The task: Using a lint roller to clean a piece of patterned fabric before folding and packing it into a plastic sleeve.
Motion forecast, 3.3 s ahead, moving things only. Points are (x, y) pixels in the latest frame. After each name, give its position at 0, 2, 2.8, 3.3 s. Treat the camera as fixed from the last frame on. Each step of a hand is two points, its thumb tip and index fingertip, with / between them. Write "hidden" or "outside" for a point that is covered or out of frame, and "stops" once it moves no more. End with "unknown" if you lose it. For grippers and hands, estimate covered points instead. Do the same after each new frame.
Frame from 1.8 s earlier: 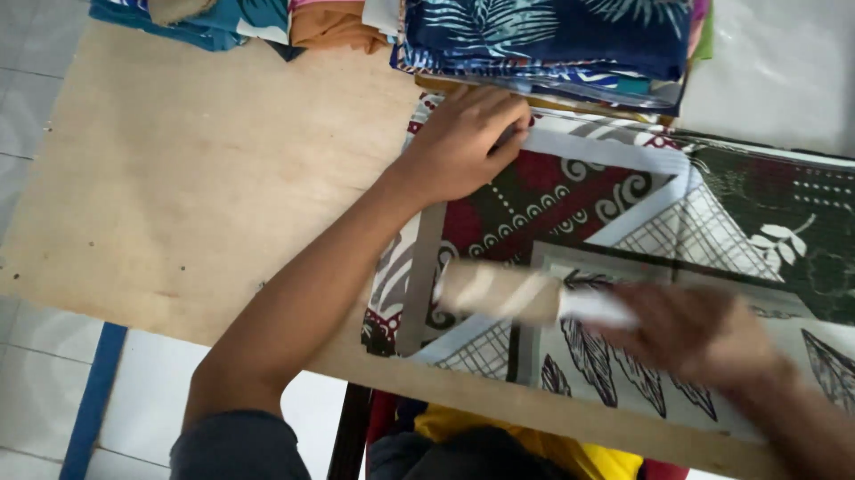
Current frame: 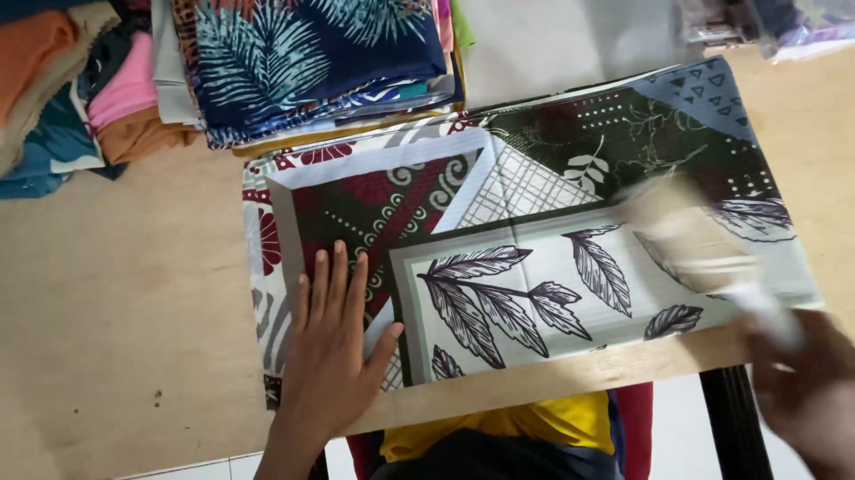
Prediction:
lint roller with white handle: (711, 260) hidden (330, 16) (330, 16)
left hand: (397, 322)/(362, 253) (269, 196)/(251, 151) (276, 200)/(258, 158) (293, 211)/(282, 171)

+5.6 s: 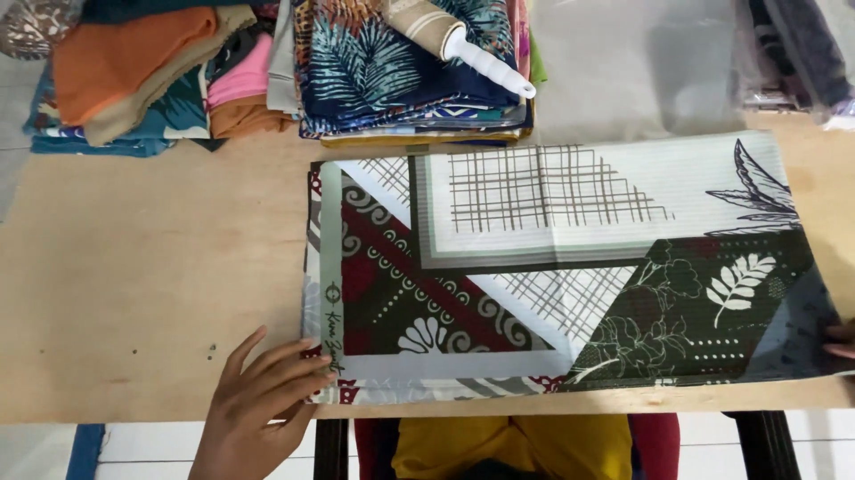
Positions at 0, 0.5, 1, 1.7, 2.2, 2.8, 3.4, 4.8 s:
lint roller with white handle: (445, 37) (445, 37) (445, 11) (408, 264) (394, 299) (419, 313) (535, 225) (746, 162)
left hand: (324, 398)/(337, 375) (345, 323)/(356, 280) (355, 169)/(373, 151) (387, 188)/(404, 164) (380, 181)/(402, 153) (384, 179)/(405, 156) (400, 174)/(403, 134) (417, 190)/(412, 137)

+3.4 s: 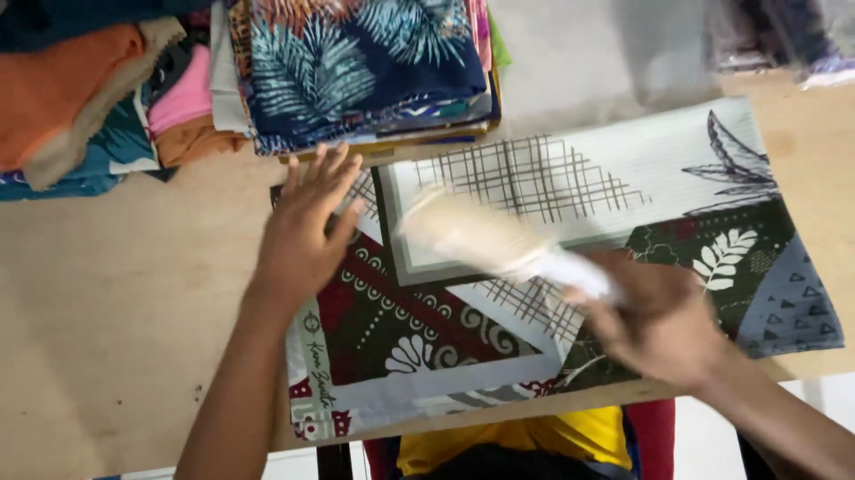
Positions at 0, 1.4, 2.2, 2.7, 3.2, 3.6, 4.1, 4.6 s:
lint roller with white handle: (508, 248) (725, 146) (703, 152) (689, 157) (599, 235) (638, 279) (636, 237) (627, 250)
left hand: (362, 200)/(361, 154) (384, 211)/(372, 153) stops
right hand: (593, 285)/(575, 249) (748, 207)/(763, 204) (735, 211)/(745, 206) (726, 214)/(734, 213) (679, 210)/(708, 259) (705, 213)/(720, 265) (714, 197)/(722, 249) (704, 205)/(725, 249)

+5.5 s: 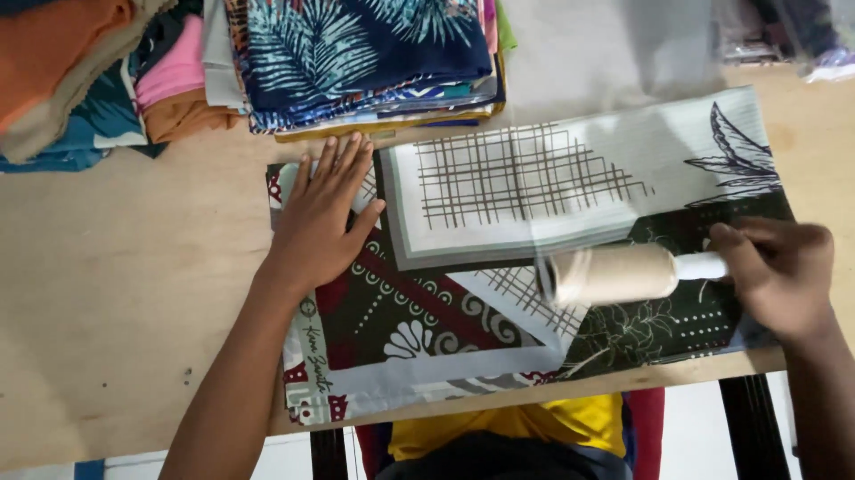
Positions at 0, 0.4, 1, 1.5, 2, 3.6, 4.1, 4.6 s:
lint roller with white handle: (641, 271) (653, 317) (476, 5) outside stops
green, maroon and white patterned fabric: (537, 256) (537, 256) (537, 256) (539, 260) (542, 254) hidden hidden (644, 412)
left hand: (384, 200)/(370, 141) (379, 202)/(366, 143) (372, 199)/(359, 142) (524, 154)/(509, 130) (536, 133)/(515, 130) unknown
right hand: (715, 227)/(720, 271) (722, 251)/(695, 272) (505, 63)/(516, 23) (573, 421)/(563, 390) (584, 390)/(544, 370) unknown

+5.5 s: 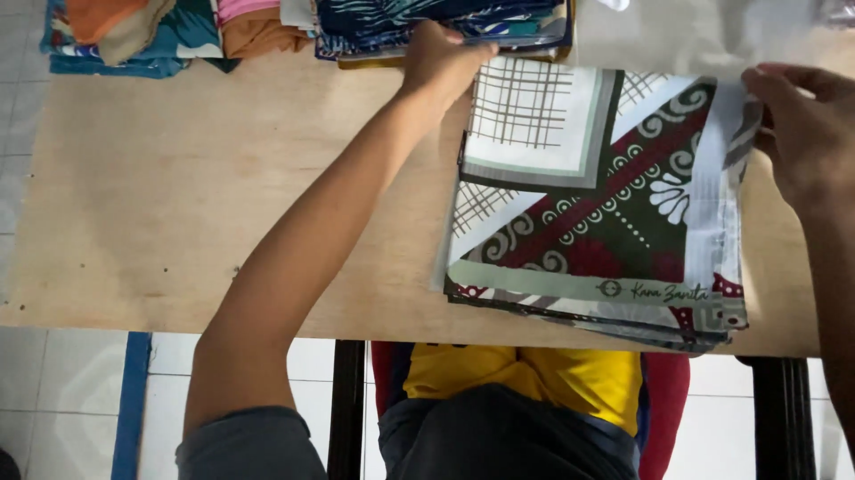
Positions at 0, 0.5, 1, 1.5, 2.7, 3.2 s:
green, maroon and white patterned fabric: (598, 200) (599, 196) (608, 187) (611, 183) (600, 191) (594, 173)
left hand: (493, 47)/(460, 41) (493, 77)/(472, 38) (504, 175)/(447, 81) (488, 256)/(448, 162) (545, 132)/(535, 60) (541, 134)/(530, 58)
right hand: (748, 76)/(755, 79) (737, 110)/(759, 91) (729, 209)/(776, 159) (726, 302)/(761, 226) (628, 133)/(650, 63) (602, 152)/(607, 69)

